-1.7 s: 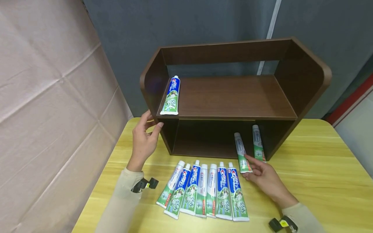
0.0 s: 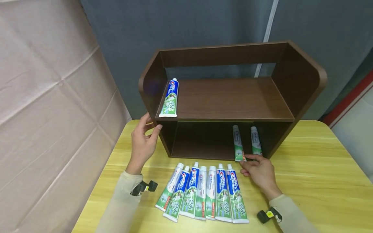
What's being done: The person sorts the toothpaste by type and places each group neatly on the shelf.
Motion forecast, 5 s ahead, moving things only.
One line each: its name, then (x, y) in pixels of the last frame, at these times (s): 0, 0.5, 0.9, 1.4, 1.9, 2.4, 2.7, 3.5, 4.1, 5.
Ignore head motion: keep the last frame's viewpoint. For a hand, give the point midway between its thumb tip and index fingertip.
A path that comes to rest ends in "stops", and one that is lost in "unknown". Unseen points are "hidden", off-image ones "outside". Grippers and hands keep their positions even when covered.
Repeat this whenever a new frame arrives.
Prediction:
blue and green Crest toothpaste tube: (235, 194) (235, 194) (235, 194) (235, 194) (235, 194) (235, 194) (234, 194) (234, 196) (235, 195) (236, 181)
right hand: (244, 160) (245, 161) (244, 165) (241, 173) (238, 180) (233, 185) (232, 186) (234, 195) (233, 195) (238, 182)

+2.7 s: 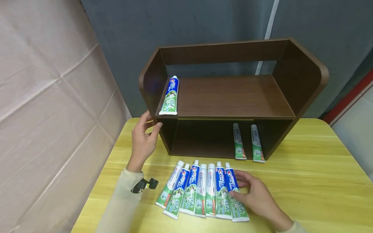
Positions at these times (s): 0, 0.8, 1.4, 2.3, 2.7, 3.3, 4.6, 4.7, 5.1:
blue and green Crest toothpaste tube: (234, 192) (234, 194) (235, 193) (237, 180) (235, 176) (233, 169) (229, 160) (228, 159) (222, 151)
right hand: (232, 184) (234, 193) (233, 193) (238, 180) (237, 177) (235, 171) (232, 163) (231, 160) (226, 151)

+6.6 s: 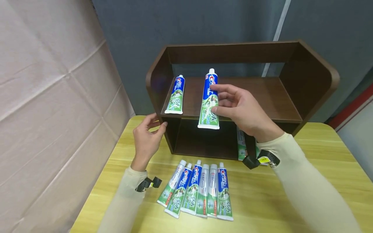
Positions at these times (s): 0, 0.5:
blue and green Crest toothpaste tube: (210, 100) (206, 91)
right hand: (211, 98) (207, 89)

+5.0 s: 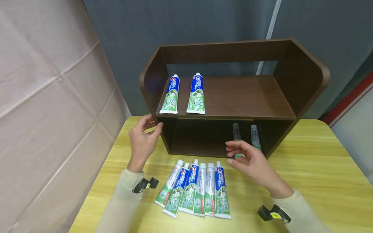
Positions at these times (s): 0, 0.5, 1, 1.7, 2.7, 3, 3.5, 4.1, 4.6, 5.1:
blue and green Crest toothpaste tube: (220, 190) (220, 190) (220, 190) (220, 190) (221, 190) (221, 189) (221, 189) (221, 187) (222, 185) (225, 182)
right hand: (227, 154) (225, 166) (224, 176) (222, 185) (222, 188) (222, 188) (217, 191) (219, 191) (220, 188) (223, 185)

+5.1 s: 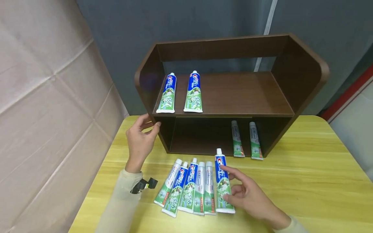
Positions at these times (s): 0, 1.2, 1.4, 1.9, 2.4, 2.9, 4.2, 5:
blue and green Crest toothpaste tube: (223, 181) (229, 173) (230, 171) (229, 162) (232, 145) (231, 128) (222, 90) (218, 92)
right hand: (222, 184) (231, 176) (232, 174) (232, 166) (234, 148) (233, 134) (223, 91) (218, 91)

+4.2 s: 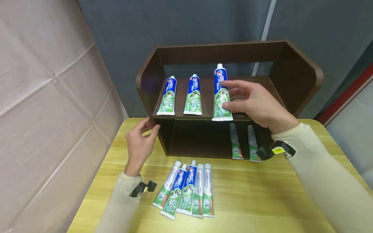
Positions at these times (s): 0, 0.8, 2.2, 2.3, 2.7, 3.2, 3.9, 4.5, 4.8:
right hand: (222, 94) (218, 94) (227, 91) (229, 91) (233, 96) (238, 113) (226, 149) (214, 173) (214, 180)

